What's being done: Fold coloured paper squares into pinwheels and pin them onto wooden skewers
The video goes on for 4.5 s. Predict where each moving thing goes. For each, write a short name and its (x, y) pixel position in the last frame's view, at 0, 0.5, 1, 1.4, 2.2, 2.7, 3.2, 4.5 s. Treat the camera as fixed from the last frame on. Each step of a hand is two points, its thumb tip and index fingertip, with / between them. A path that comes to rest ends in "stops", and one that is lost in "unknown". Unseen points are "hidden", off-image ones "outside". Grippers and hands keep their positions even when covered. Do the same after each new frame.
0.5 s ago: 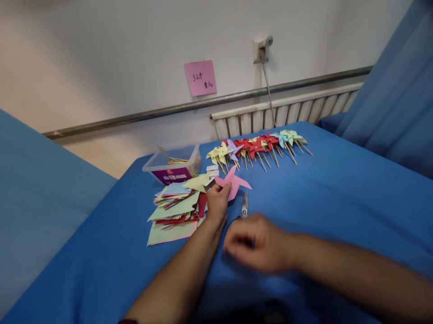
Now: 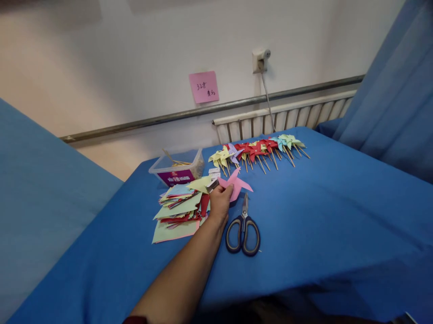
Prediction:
pink paper pinwheel: (235, 184) (232, 185) (226, 184) stops
wooden skewer: hidden hidden (241, 185) (243, 188) (242, 205) (242, 206) (242, 206) (240, 197)

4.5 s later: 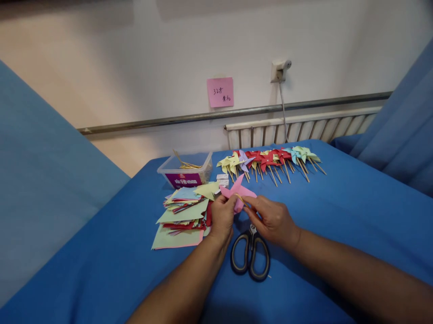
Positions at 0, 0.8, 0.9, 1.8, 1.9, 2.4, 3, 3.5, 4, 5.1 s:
pink paper pinwheel: (237, 192) (237, 194) (237, 195) (248, 163) (245, 156) (241, 170) (235, 175) stops
wooden skewer: (253, 209) (259, 218) (259, 217) (269, 174) (266, 178) (252, 195) (249, 200) (252, 200) stops
left hand: (239, 194)/(237, 197) (241, 195)/(238, 199) (240, 195)/(238, 199) (250, 163)/(250, 168) (245, 159)/(244, 165) (243, 174)/(242, 180) (239, 179)/(238, 185) stops
right hand: (248, 212)/(240, 200) (246, 203)/(240, 197) (246, 203)/(241, 197) (266, 168)/(263, 164) (262, 164)/(259, 160) (247, 179)/(246, 171) (243, 185)/(240, 180) stops

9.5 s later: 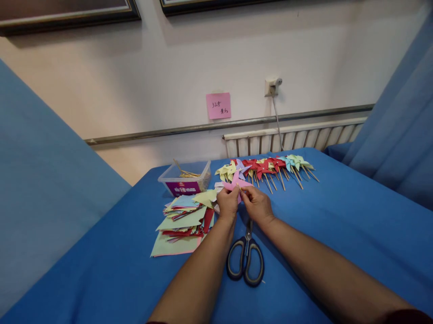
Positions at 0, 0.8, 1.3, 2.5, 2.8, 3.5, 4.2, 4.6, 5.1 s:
pink paper pinwheel: (236, 184) (236, 186) (235, 186) (239, 182) (239, 184) (245, 188) (247, 191) stops
wooden skewer: (248, 201) hidden hidden (251, 207) (247, 211) (241, 217) stops
left hand: (239, 186)/(237, 191) (236, 187)/(235, 191) (235, 186)/(234, 190) (236, 183)/(236, 185) (237, 185)/(235, 186) (245, 189)/(241, 191) stops
right hand: (243, 193)/(239, 190) (242, 195)/(237, 189) (241, 195)/(237, 190) (242, 190)/(244, 191) (239, 192)/(241, 194) (253, 182)/(248, 184) (253, 183)/(249, 184) stops

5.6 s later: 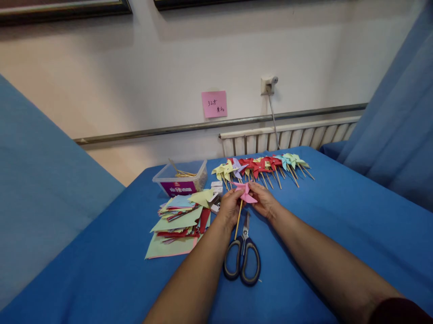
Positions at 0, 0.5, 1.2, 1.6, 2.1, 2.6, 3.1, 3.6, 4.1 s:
pink paper pinwheel: (245, 192) (245, 192) (245, 191) (243, 189) (240, 188) (241, 188) (240, 187) (240, 187) (234, 185)
left hand: (246, 190)/(243, 190) (247, 191)/(245, 190) (247, 191)/(243, 191) (244, 190)/(241, 191) (241, 188)/(238, 189) (242, 188)/(239, 189) (241, 189)/(238, 190) (241, 189)/(238, 190) (237, 187)/(232, 190)
right hand: (248, 183)/(248, 186) (251, 181)/(249, 185) (255, 178)/(250, 184) (255, 178)/(248, 183) (247, 184)/(244, 186) (246, 185)/(246, 189) (245, 185)/(245, 190) (244, 185)/(245, 191) (239, 190)/(242, 189)

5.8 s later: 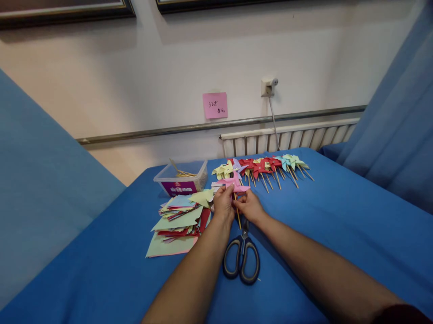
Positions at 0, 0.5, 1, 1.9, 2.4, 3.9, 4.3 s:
pink paper pinwheel: (234, 184) (235, 181) (235, 180) (231, 184) (227, 182) (247, 167) (247, 167)
wooden skewer: (238, 211) (241, 207) (241, 206) (242, 208) (237, 205) (250, 181) (250, 181)
right hand: (232, 201)/(238, 196) (234, 196)/(239, 187) (235, 195)/(239, 189) (233, 195)/(237, 192) (230, 199)/(236, 201) (251, 189)/(254, 192) (251, 191)/(254, 193)

